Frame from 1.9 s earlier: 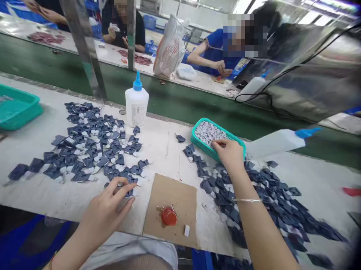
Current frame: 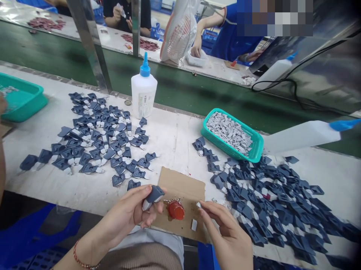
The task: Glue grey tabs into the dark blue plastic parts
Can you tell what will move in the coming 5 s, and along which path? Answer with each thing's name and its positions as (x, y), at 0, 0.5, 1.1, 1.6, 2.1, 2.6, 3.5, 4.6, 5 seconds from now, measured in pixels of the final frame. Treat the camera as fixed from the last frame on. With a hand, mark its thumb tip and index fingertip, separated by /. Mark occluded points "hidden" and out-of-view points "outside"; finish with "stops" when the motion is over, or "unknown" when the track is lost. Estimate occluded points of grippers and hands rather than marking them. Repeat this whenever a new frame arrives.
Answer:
dark blue plastic part: (155, 195) (147, 185) hidden hidden hidden hidden hidden hidden hidden
dark blue plastic part: (197, 145) (197, 145) (197, 145) (194, 147) (183, 148) (176, 172) (173, 216) (171, 222) (177, 232)
small grey tab: (199, 204) (197, 203) (200, 202) (204, 204) (201, 202) (197, 211) (190, 217) (176, 224) (185, 236)
left hand: (153, 184)/(165, 193) (147, 190)/(151, 180) (169, 167)/(176, 163) (193, 150)/(200, 152) (184, 153)/(186, 149) (182, 174)/(178, 173) (170, 219)/(178, 212) (168, 223)/(178, 224) (174, 232)/(184, 231)
right hand: (202, 211)/(198, 207) (200, 208)/(196, 205) (204, 207)/(199, 202) (207, 211)/(203, 205) (204, 208)/(201, 202) (200, 216)/(196, 211) (192, 218)/(189, 212) (181, 229)/(173, 228) (187, 237)/(187, 235)

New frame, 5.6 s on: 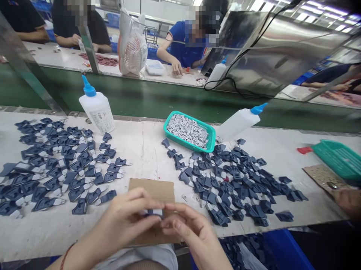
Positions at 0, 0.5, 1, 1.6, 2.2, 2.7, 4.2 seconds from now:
dark blue plastic part: (155, 213) (131, 172) stops
dark blue plastic part: (165, 143) (165, 143) (167, 141) (151, 171) (130, 204) (132, 203) (143, 222)
small grey tab: hidden hidden (203, 139) (166, 199) (163, 201) (155, 211) (146, 225)
left hand: (158, 214)/(164, 210) (135, 166)/(135, 169) (165, 146)/(173, 145) (152, 168)/(151, 163) (125, 200)/(127, 199) (126, 202)/(130, 195) (142, 225)/(143, 218)
right hand: (174, 217)/(165, 206) (203, 143)/(199, 142) (205, 139)/(203, 140) (170, 209)/(165, 208) (165, 206)/(163, 196) (158, 213)/(157, 213) (147, 227)/(147, 226)

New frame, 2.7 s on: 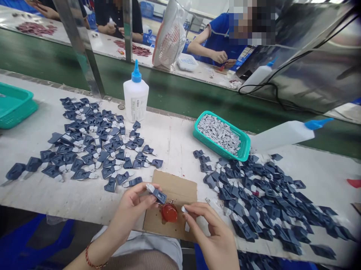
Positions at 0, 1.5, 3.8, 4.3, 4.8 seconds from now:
dark blue plastic part: (159, 196) (175, 217) hidden hidden (149, 172)
dark blue plastic part: (198, 154) (198, 154) hidden (164, 176) (158, 194)
small grey tab: (184, 209) (180, 221) hidden hidden hidden
small grey tab: hidden hidden (208, 178) (191, 199) (189, 196)
left hand: (159, 193)/(159, 187) (176, 220)/(175, 213) unknown
right hand: (187, 212)/(185, 211) (182, 224)/(181, 222) (213, 182)/(208, 179) (196, 208)/(191, 205) (191, 202)/(187, 196)

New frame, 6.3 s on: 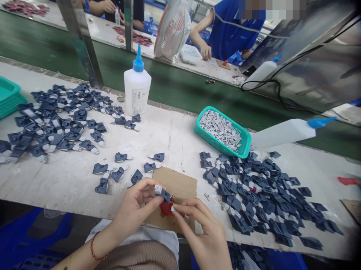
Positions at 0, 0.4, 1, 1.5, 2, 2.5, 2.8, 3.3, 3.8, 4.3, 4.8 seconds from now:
dark blue plastic part: (165, 194) (177, 209) (178, 212) (161, 182) (146, 166) hidden hidden hidden hidden hidden hidden
bunch of dark blue plastic parts: (213, 173) (213, 173) (213, 173) (213, 173) (216, 171) (202, 160) (192, 158) (198, 160) stops
dark blue plastic part: hidden hidden hidden hidden hidden (192, 157) (183, 155) (179, 151) (175, 153) stops
small grey tab: (173, 208) (184, 210) (182, 216) hidden hidden hidden hidden hidden hidden hidden hidden
small grey tab: hidden hidden hidden hidden hidden hidden hidden hidden (227, 137) (211, 167) (191, 191)
left hand: (164, 196)/(162, 191) (177, 212)/(173, 205) (178, 214)/(178, 207) (167, 187)/(167, 175) (146, 170)/(150, 160) (152, 171)/(157, 163) (171, 170)/(177, 163) (178, 160)/(184, 156) (154, 148)/(160, 147) (173, 158)/(173, 147) (176, 157)/(175, 151)
right hand: (179, 212)/(176, 212) (186, 212)/(185, 209) (183, 216)/(186, 215) (201, 200)/(197, 197) (208, 178)/(222, 167) (197, 166)/(202, 154) (198, 159)/(199, 147) (225, 134)/(229, 132) (224, 133)/(227, 131) (216, 167)/(212, 164) (193, 200)/(189, 198)

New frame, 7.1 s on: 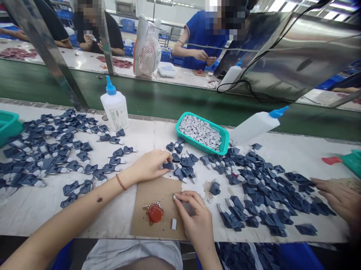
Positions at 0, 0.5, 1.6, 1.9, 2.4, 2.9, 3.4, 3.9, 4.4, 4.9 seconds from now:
dark blue plastic part: (169, 165) (156, 178) (161, 188) (160, 188) (159, 188) (157, 181) (159, 186) (158, 184) (156, 183) (154, 183)
small grey tab: (175, 197) (158, 214) (165, 189) (162, 188) (161, 188) (167, 180) (168, 183) (162, 186) (160, 186) hidden
left hand: (168, 169)/(170, 164) (161, 182)/(157, 173) (162, 196)/(158, 188) (162, 197)/(158, 191) (161, 196)/(158, 190) (161, 189)/(155, 180) (157, 186)/(153, 179) (158, 189)/(149, 179) (157, 188)/(147, 180) (158, 182)/(152, 172)
right hand: (178, 198)/(175, 197) (161, 215)/(158, 215) (165, 189)/(168, 186) (162, 189)/(164, 187) (162, 188)/(163, 186) (166, 181)/(167, 180) (167, 183)/(168, 181) (161, 188)/(163, 185) (160, 188)/(162, 185) (161, 184)/(159, 182)

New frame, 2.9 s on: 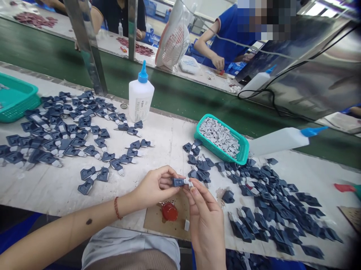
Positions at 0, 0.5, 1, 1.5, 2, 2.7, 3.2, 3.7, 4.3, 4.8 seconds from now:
dark blue plastic part: (178, 182) (182, 188) (182, 187) (179, 185) (176, 184) (150, 145) stops
dark blue plastic part: (187, 147) (187, 147) (187, 147) (187, 147) (187, 147) (187, 147) (187, 147) (187, 147) (184, 150) (181, 164)
small grey tab: (191, 184) (192, 188) (186, 190) (184, 189) hidden hidden hidden hidden hidden hidden
small grey tab: hidden hidden hidden hidden hidden hidden (223, 140) (196, 199) (192, 198) (192, 199)
left hand: (186, 192)/(177, 182) (184, 190)/(176, 181) (185, 193)/(173, 181) (184, 192)/(171, 180) (182, 185)/(175, 173) (152, 156)/(159, 146) (151, 150)/(158, 146) (176, 150)/(180, 147) (190, 151)/(188, 145) (182, 165)/(181, 159)
right hand: (192, 186)/(189, 183) (194, 188)/(191, 185) (187, 192)/(187, 189) (185, 192)/(185, 188) (185, 187)/(180, 184) (221, 140)/(217, 140) (224, 138)/(224, 140) (198, 196)/(197, 195) (196, 201)/(191, 200) (195, 204)/(190, 200)

